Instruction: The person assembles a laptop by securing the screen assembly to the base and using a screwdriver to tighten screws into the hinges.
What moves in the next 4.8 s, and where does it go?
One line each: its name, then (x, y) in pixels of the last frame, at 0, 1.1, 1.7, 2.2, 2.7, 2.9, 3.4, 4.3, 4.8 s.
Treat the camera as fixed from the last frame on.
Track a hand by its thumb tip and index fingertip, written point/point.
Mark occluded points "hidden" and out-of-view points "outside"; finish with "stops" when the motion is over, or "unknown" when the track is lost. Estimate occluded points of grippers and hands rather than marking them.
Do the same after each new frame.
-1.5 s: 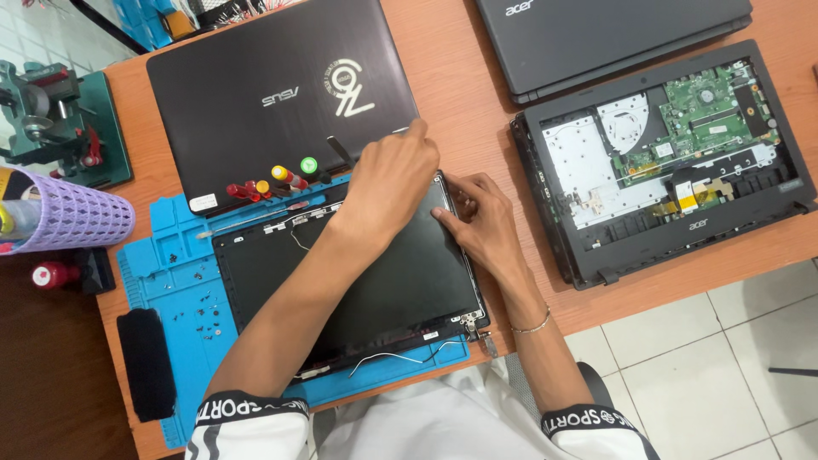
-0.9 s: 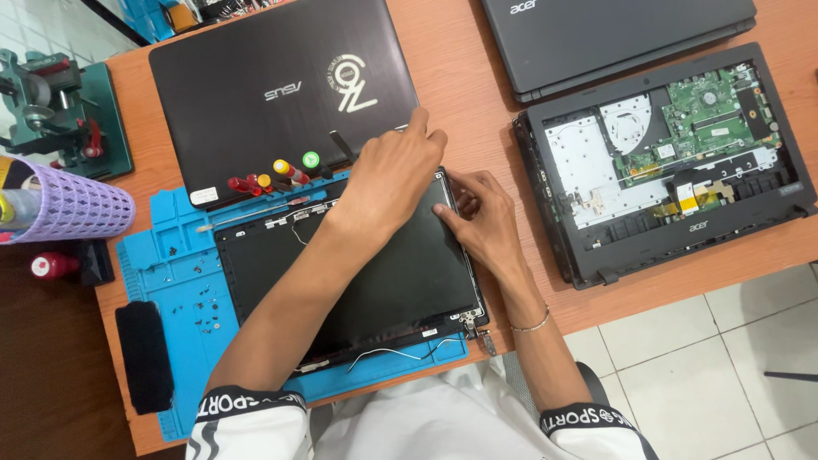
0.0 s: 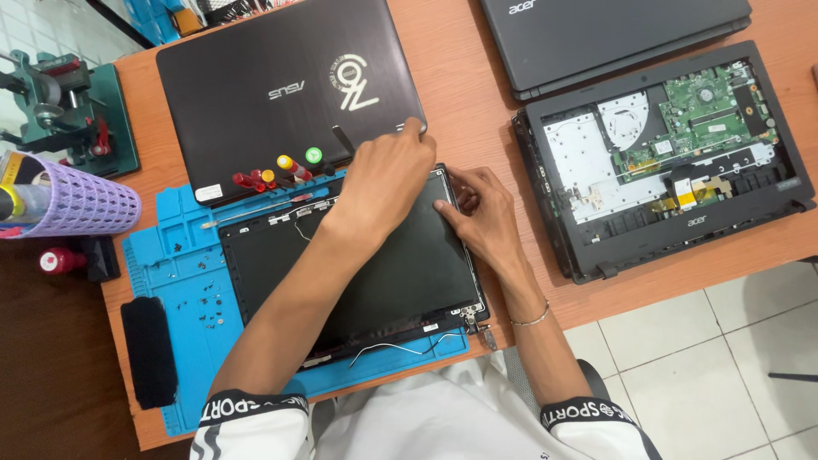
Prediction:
left hand: (409, 159)/(411, 153) (393, 176)/(406, 153) (410, 167)/(416, 155) (416, 164)/(419, 155) (403, 162)/(408, 153) (404, 161)/(406, 155) (415, 159)/(407, 154) (413, 160)/(419, 150) (406, 154)/(410, 147)

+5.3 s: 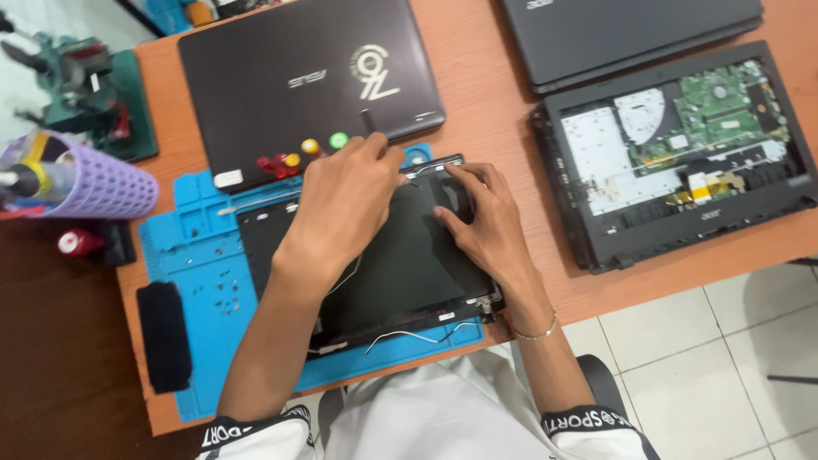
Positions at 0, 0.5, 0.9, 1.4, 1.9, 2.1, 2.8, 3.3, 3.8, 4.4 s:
lime-green precision screwdriver: hidden (208, 268) (165, 309) (171, 303) (165, 307) (169, 306) (163, 306) (232, 266) (342, 226) (411, 230)
thin white antenna wire: (350, 275) (286, 314) (267, 329) (265, 322) (263, 322) (264, 321) (254, 316) (238, 261) stops
left hand: (398, 179)/(390, 169) (206, 273)/(196, 271) (162, 316)/(166, 301) (168, 309)/(174, 294) (161, 313)/(167, 302) (167, 312)/(170, 300) (161, 312)/(161, 303) (234, 270)/(225, 262) (353, 232)/(340, 220) (421, 236)/(410, 223)
right hand: (437, 213)/(449, 167) (308, 268)/(299, 218) (259, 285)/(232, 260) (255, 286)/(228, 271) (252, 287)/(228, 267) (251, 292)/(226, 274) (254, 287)/(229, 254) (330, 248)/(341, 247) (443, 231)/(450, 226) (481, 242)/(483, 215)

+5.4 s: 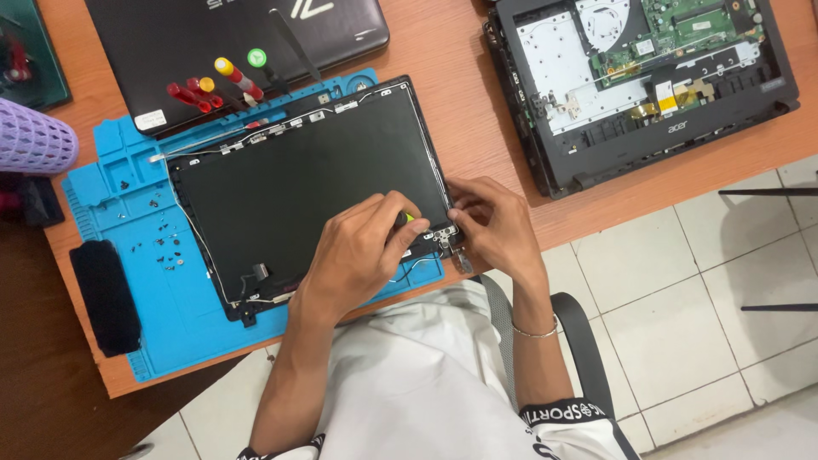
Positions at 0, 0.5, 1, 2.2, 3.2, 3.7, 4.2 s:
left hand: (424, 222)/(410, 221) (426, 219)/(407, 215) (427, 226)/(441, 207) (423, 246)/(444, 214) (413, 234)/(419, 217) (417, 227)/(415, 220) (412, 233)/(417, 224)

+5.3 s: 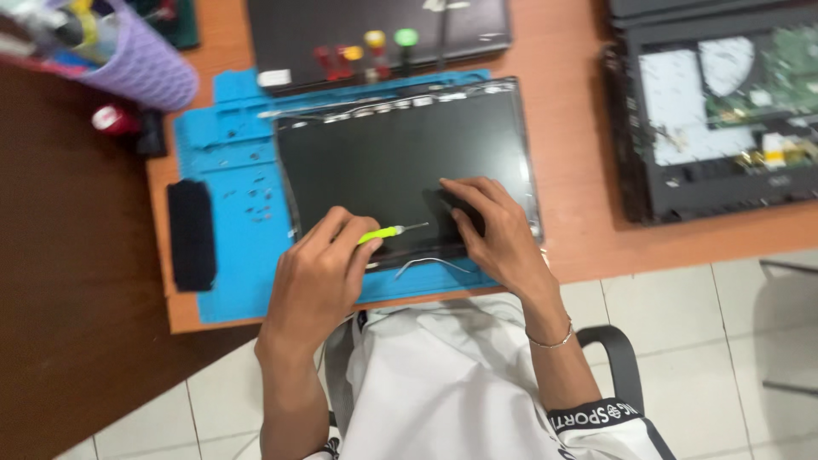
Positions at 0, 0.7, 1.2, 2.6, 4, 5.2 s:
lime-green precision screwdriver: (378, 234) (235, 258) (239, 257) (261, 261) (283, 274) (303, 264)
left hand: (377, 242)/(374, 231) (235, 272)/(234, 251) (238, 272)/(238, 250) (268, 259)/(257, 258) (295, 265)/(286, 272) (312, 253)/(297, 263)
right hand: (457, 213)/(444, 181) (295, 237)/(278, 208) (290, 243)/(275, 223) (357, 219)/(364, 213) (336, 276)/(327, 252) (339, 274)/(329, 250)

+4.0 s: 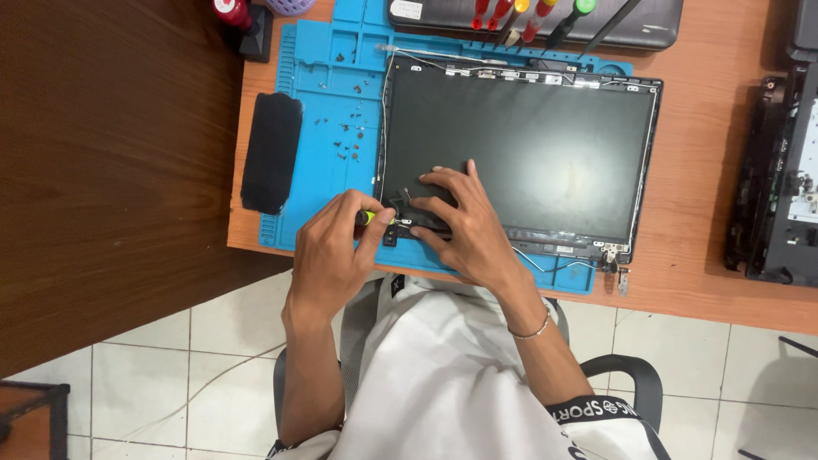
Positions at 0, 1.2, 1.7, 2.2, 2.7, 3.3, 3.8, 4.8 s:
lime-green precision screwdriver: (373, 217) (398, 214) hidden hidden hidden hidden hidden hidden
left hand: (390, 212)/(375, 216) (411, 204)/(392, 210) (382, 237)/(396, 213) (389, 230)/(397, 211) (384, 223)/(399, 189) (389, 219)/(393, 211) (391, 229)/(400, 209) (383, 228)/(396, 213)

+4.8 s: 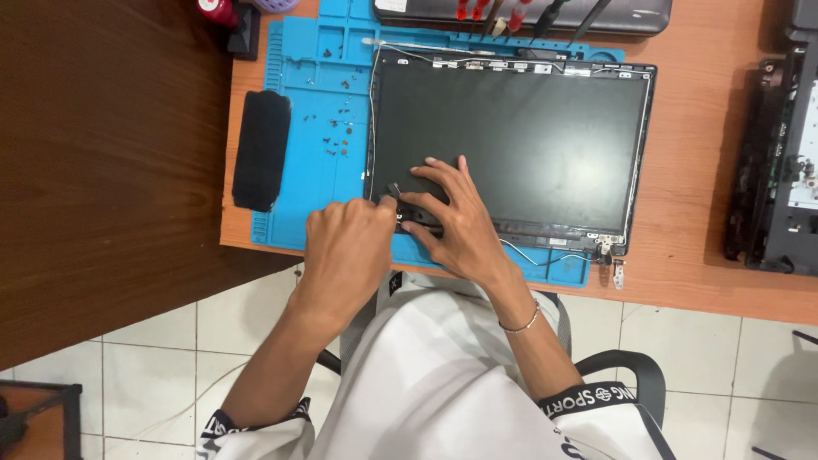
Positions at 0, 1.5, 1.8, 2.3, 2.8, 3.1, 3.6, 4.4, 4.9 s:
lime-green precision screwdriver: hidden (603, 247) (632, 253) hidden hidden hidden hidden hidden hidden
left hand: (368, 226)/(381, 210) (601, 252)/(596, 242) (627, 258)/(615, 249) (637, 261)/(662, 251) (644, 282)/(642, 264) (635, 286)/(664, 251) (639, 295)/(651, 258) (629, 284)/(668, 247) (627, 272)/(661, 246)
right hand: (408, 229)/(404, 201) (621, 271)/(648, 242) (617, 277)/(650, 244) (626, 274)/(663, 232) (626, 275)/(658, 233) (626, 273)/(653, 243) (623, 275)/(651, 243) stops

